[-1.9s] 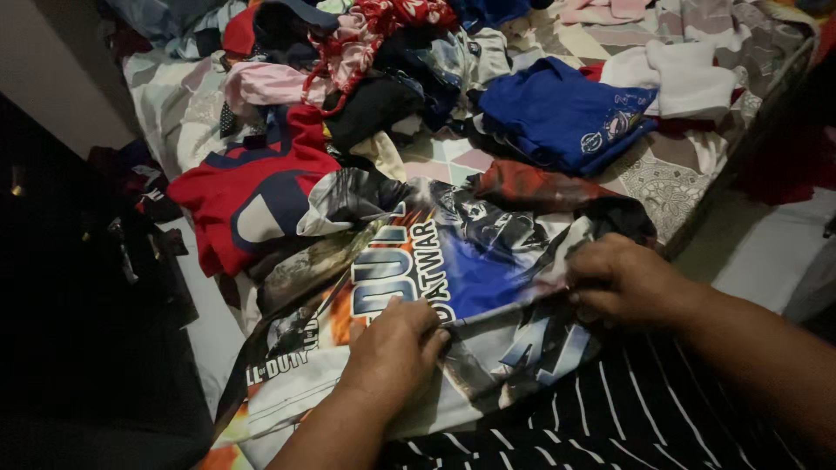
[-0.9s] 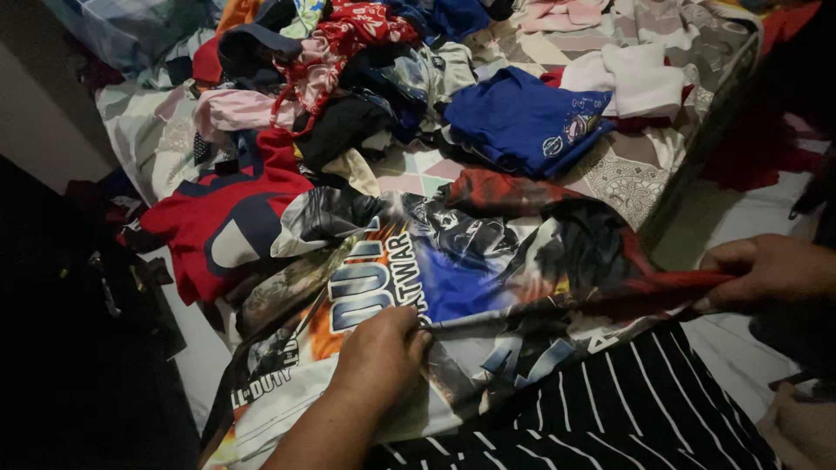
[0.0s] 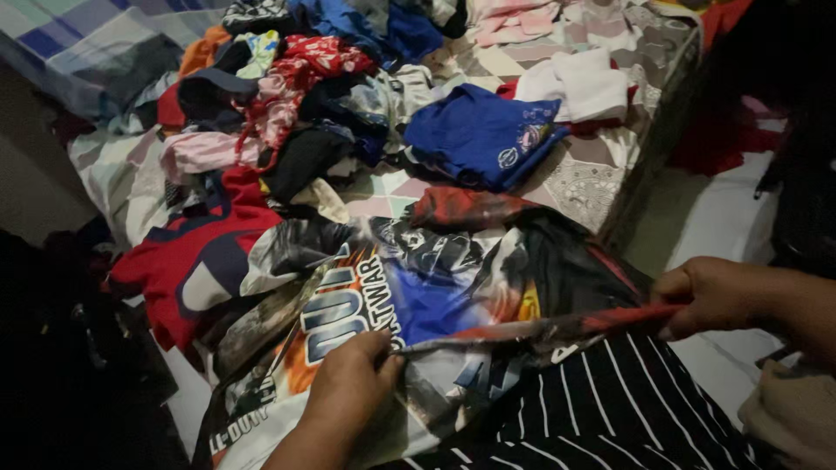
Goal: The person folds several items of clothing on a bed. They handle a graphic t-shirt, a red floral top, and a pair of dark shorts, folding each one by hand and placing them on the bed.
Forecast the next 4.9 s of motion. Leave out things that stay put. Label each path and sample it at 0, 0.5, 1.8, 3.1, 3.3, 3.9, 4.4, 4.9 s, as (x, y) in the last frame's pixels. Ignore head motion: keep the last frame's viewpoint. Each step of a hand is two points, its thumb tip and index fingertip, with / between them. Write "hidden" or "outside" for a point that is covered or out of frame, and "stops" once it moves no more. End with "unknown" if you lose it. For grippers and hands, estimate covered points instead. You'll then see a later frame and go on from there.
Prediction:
graphic t-shirt: (411, 320) (410, 315) (421, 315) (430, 324) (416, 318) (437, 311) (442, 304) (445, 323)
left hand: (400, 358)/(388, 334) (395, 357)/(384, 340) (394, 349)/(384, 341) (392, 290)/(387, 282) (372, 285)/(369, 270) (393, 242)/(395, 228) (357, 230)/(352, 217) (341, 295)/(346, 291)
right hand: (662, 340)/(658, 327) (652, 331)/(643, 319) (645, 268)/(656, 223) (470, 219)/(458, 219) (523, 177)/(509, 169) (565, 173)/(558, 166) (619, 141)/(611, 122) (651, 239)/(649, 229)

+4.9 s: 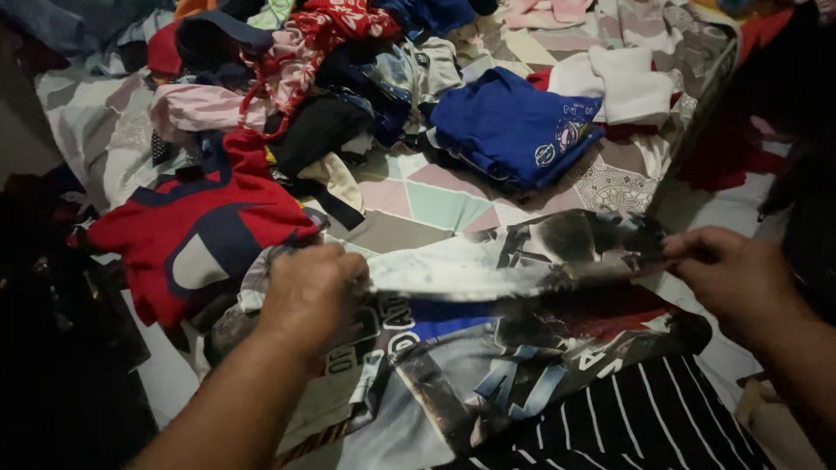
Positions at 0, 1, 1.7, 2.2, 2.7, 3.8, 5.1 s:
graphic t-shirt: (457, 326) (414, 370) (404, 373) (412, 372) (415, 347) (429, 330) (425, 349)
left hand: (352, 287)/(358, 283) (297, 342)/(286, 322) (293, 339)/(291, 330) (199, 323)/(203, 299) (244, 436)/(238, 434) (235, 283)/(245, 283) (237, 318)/(227, 328)
right hand: (674, 262)/(672, 251) (399, 324)/(376, 300) (353, 304)/(343, 290) (382, 320)/(378, 308) (384, 393)/(362, 373) (394, 426)/(381, 421) (434, 303)/(432, 285)

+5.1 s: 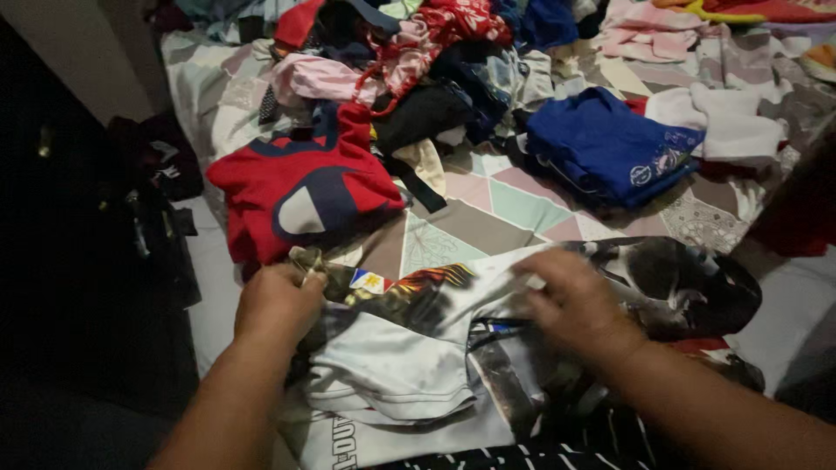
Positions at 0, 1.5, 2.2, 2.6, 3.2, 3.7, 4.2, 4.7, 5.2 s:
graphic t-shirt: (496, 339) (498, 335) (481, 350) (485, 353) (495, 346) (499, 344) (504, 343) stops
left hand: (322, 276)/(308, 284) (299, 329)/(298, 295) (329, 360)/(332, 323) (293, 297)/(282, 305) (376, 311)/(353, 269) (378, 307)/(361, 270) (505, 339)/(497, 282) stops
right hand: (515, 295)/(514, 279) (444, 372)/(431, 367) (435, 282)/(437, 293) (436, 293)/(434, 276) (519, 296)/(517, 259) (645, 252)/(648, 238) (674, 258)/(678, 248) (709, 244)/(703, 245) (671, 300)/(665, 329)

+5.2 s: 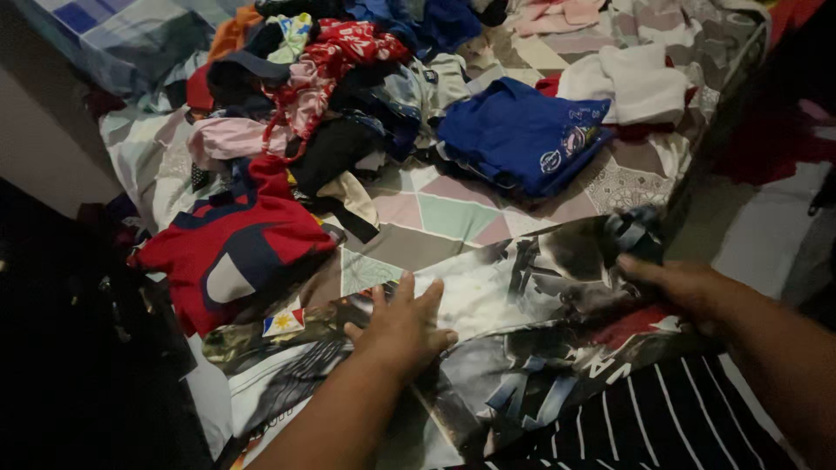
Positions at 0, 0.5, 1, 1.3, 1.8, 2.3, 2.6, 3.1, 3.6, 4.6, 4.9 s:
graphic t-shirt: (468, 342) (455, 335) (406, 358) (412, 354) (420, 353) (427, 352) (427, 355) (423, 353) (340, 381) (323, 387) (312, 388)
left hand: (455, 345)/(440, 284) (421, 304)/(413, 285) (408, 313)/(411, 310) (430, 325)/(405, 301) (427, 293)/(405, 274) (424, 309)/(413, 294) (444, 321)/(425, 302) (400, 337)/(400, 315) (237, 322)/(295, 320) (272, 360)/(226, 339) (260, 341)/(278, 339)
right hand: (624, 261)/(629, 289) (602, 218)/(606, 216) (521, 252)/(536, 231) (523, 277)/(539, 260) (528, 280)/(534, 281) (550, 262)/(550, 262) (555, 249)/(561, 243) (558, 250)/(563, 245) (351, 220)/(346, 205) (344, 334)/(355, 331) (300, 349)/(298, 333)

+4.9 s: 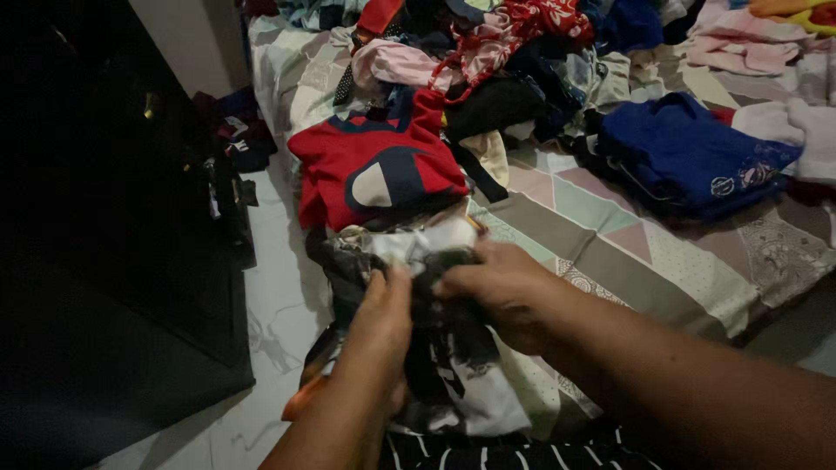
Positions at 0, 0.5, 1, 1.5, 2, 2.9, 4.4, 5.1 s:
graphic t-shirt: (425, 326) (426, 228) (451, 321) (477, 303) (481, 309) (467, 304) (389, 158) (401, 148)
left hand: (396, 265)/(391, 273) (363, 228)/(424, 236) (369, 253)/(399, 274) (418, 278)/(417, 259) (401, 258)/(377, 254) (392, 271)/(393, 277) (338, 178)/(325, 170) (432, 157)/(411, 131)
right hand: (438, 285)/(431, 272) (414, 343)/(375, 306) (517, 309)/(514, 290) (559, 253)/(549, 241) (558, 261)/(568, 251) (540, 262)/(546, 269) (440, 142)/(441, 117) (466, 194)/(463, 172)

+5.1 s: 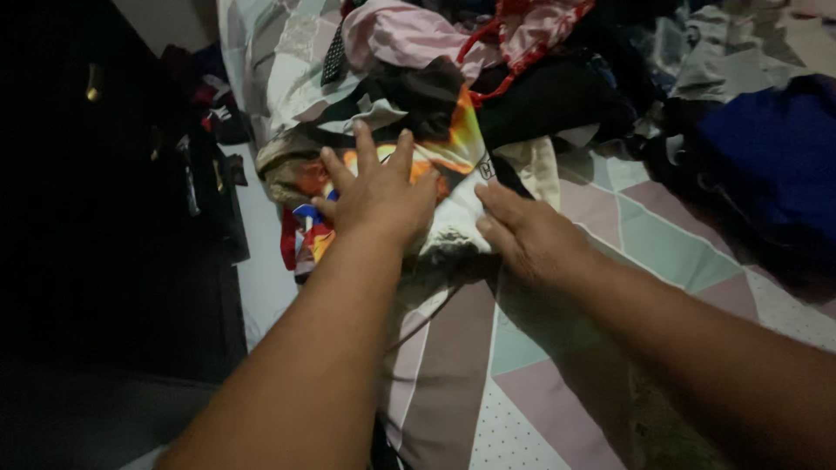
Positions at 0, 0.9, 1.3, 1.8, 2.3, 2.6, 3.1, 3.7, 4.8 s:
graphic t-shirt: (385, 176) (398, 198) stops
red floral top: (536, 29) (536, 29) (536, 29) (536, 29) (536, 29) (536, 29) (536, 29) (536, 29) (569, 24)
left hand: (436, 174)/(406, 130) (446, 295)/(470, 207) (457, 276)/(432, 162) (461, 276)/(420, 169) (534, 355)/(516, 287) (528, 353)/(512, 281) (533, 359)/(516, 281) (538, 357)/(517, 296) (532, 331)/(513, 287)
right hand: (483, 223)/(479, 187) (552, 339)/(541, 293) (553, 335)/(543, 295) (556, 338)/(545, 298) (563, 344)/(549, 302) (602, 332)/(588, 305) (630, 241)/(627, 215) (540, 148)/(538, 129) (568, 70)/(563, 83)

